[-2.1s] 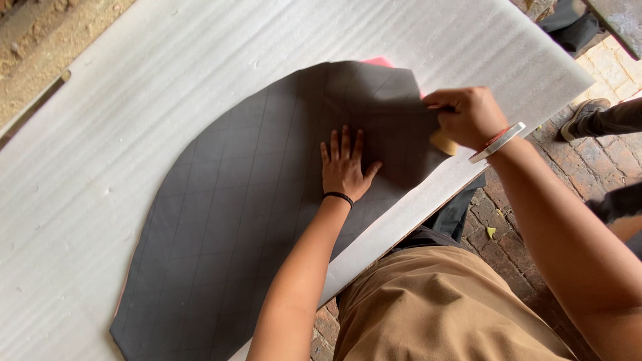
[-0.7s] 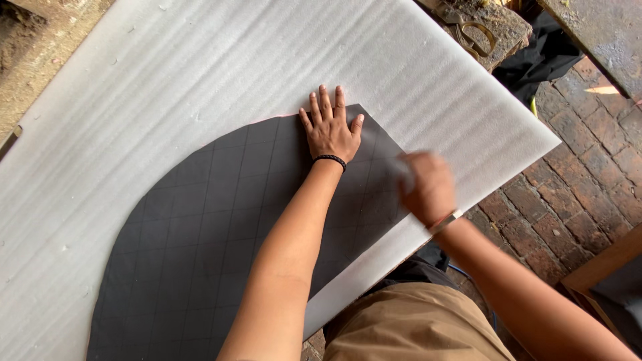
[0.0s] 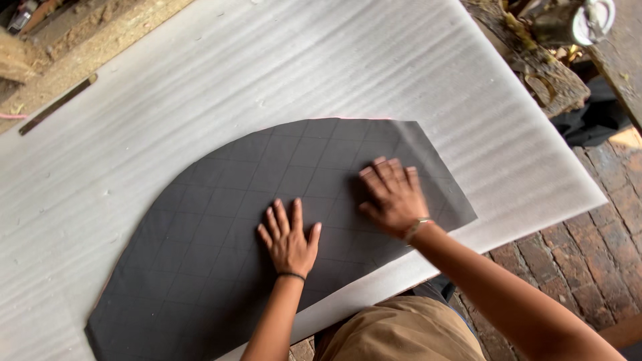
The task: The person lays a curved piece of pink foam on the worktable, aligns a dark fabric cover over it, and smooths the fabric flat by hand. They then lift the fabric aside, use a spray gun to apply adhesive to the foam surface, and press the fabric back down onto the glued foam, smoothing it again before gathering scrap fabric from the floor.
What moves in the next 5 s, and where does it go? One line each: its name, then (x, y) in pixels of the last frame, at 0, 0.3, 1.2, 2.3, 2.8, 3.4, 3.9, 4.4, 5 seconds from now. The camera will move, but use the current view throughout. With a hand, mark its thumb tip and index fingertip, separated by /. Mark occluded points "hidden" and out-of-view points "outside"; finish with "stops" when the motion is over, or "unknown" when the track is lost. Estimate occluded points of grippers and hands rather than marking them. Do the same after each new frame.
dark gray fabric cover with tan backing: (263, 216) (263, 216) (263, 216) (263, 216) (263, 216) (97, 157) (262, 252) (411, 125) (435, 123)
curved pink foam piece: hidden hidden hidden hidden hidden outside (192, 206) (266, 225) (263, 229)
left hand: (318, 224)/(295, 199) (320, 154)/(300, 127) (354, 227)/(340, 194) (196, 255)/(170, 237) (196, 215)/(174, 197) outside (150, 271)/(148, 267) (220, 310)/(228, 297) (292, 258)/(289, 243)
right hand: (360, 203)/(368, 165) (342, 149)/(360, 109) (405, 192)/(448, 159) (231, 255)/(227, 220) (259, 156)/(264, 121) (230, 20)/(241, 18) (365, 190)/(362, 192) (383, 242)/(374, 237) (418, 247)/(416, 237)

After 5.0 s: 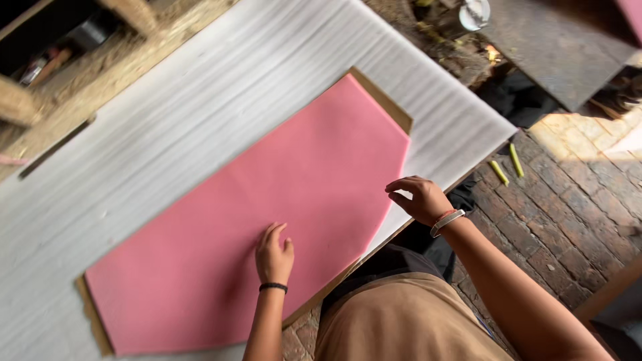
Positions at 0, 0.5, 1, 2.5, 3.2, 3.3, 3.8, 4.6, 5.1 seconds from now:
metal spray gun with blue hose: (464, 18) (464, 18) (449, 20) (222, 211) (144, 257) (127, 255) (86, 234) (240, 134) (360, 58)
left hand: (288, 239)/(283, 225) (371, 173)/(367, 161) (384, 186)/(363, 167) (319, 239)/(301, 230) (229, 346)/(224, 333) (227, 343)/(224, 331) (192, 352)/(195, 339) (247, 292)/(249, 282) (304, 243)/(291, 229)
right hand: (391, 196)/(388, 190) (465, 69)/(482, 25) (456, 39)/outside (279, 267)/(245, 227) (187, 281)/(175, 272) (170, 284)/(157, 273) (121, 274)/(108, 255) (250, 184)/(244, 162) (355, 109)/(353, 94)

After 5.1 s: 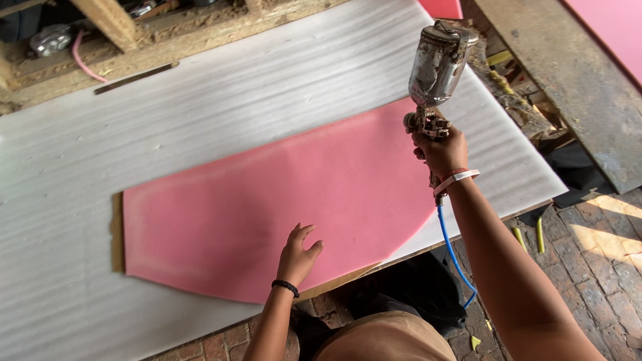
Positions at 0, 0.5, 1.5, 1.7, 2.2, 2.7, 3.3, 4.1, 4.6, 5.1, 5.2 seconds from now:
metal spray gun with blue hose: (433, 92) (492, 112) (316, 254) (262, 236) (246, 202) (315, 223) (374, 214) (433, 166) (461, 171) (497, 126) (509, 134)
left hand: (322, 243)/(313, 227) (334, 255)/(321, 230) (198, 282)/(195, 273) (173, 294)/(171, 284) (174, 291)/(173, 282) (199, 275)/(199, 268) (221, 265)/(224, 261) (266, 236)/(268, 231) (324, 223)/(324, 218) (341, 212)/(342, 208) (345, 212)/(345, 208)
right hand: (414, 135)/(416, 122) (469, 149)/(475, 133) (320, 308)/(320, 278) (266, 291)/(266, 263) (246, 257)/(249, 225) (323, 268)/(323, 239) (375, 262)/(378, 235) (416, 227)/(418, 202) (470, 212)/(462, 192) (497, 176)/(495, 157) (509, 179)/(505, 160)

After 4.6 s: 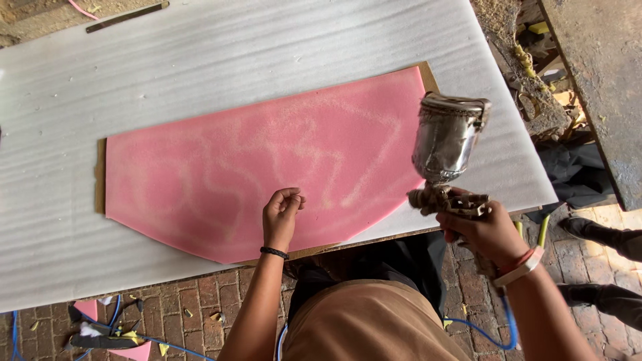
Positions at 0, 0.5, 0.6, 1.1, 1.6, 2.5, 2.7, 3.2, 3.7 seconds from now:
metal spray gun with blue hose: (443, 163) (500, 117) (511, 127) (598, 62) (557, 74) hidden hidden hidden hidden
black scrap cloth: (406, 266) (406, 266) (406, 266) (406, 266) (406, 266) (416, 280) (414, 277) (430, 282) (429, 340)
left hand: (296, 196)/(298, 191) (316, 187)/(318, 183) (319, 188)/(322, 183) (374, 212)/(376, 205) (394, 234)/(396, 225) (349, 317)/(353, 313) (302, 316)/(306, 315) (292, 313)/(295, 313) (371, 342)/(389, 309)
right hand: (441, 209)/(440, 187) (485, 174)/(490, 152) (497, 179)/(501, 157) (568, 105)/(590, 85) (560, 109)/(575, 102) (410, 317)/(411, 321) (399, 313)/(397, 319) (410, 313)/(415, 314) outside

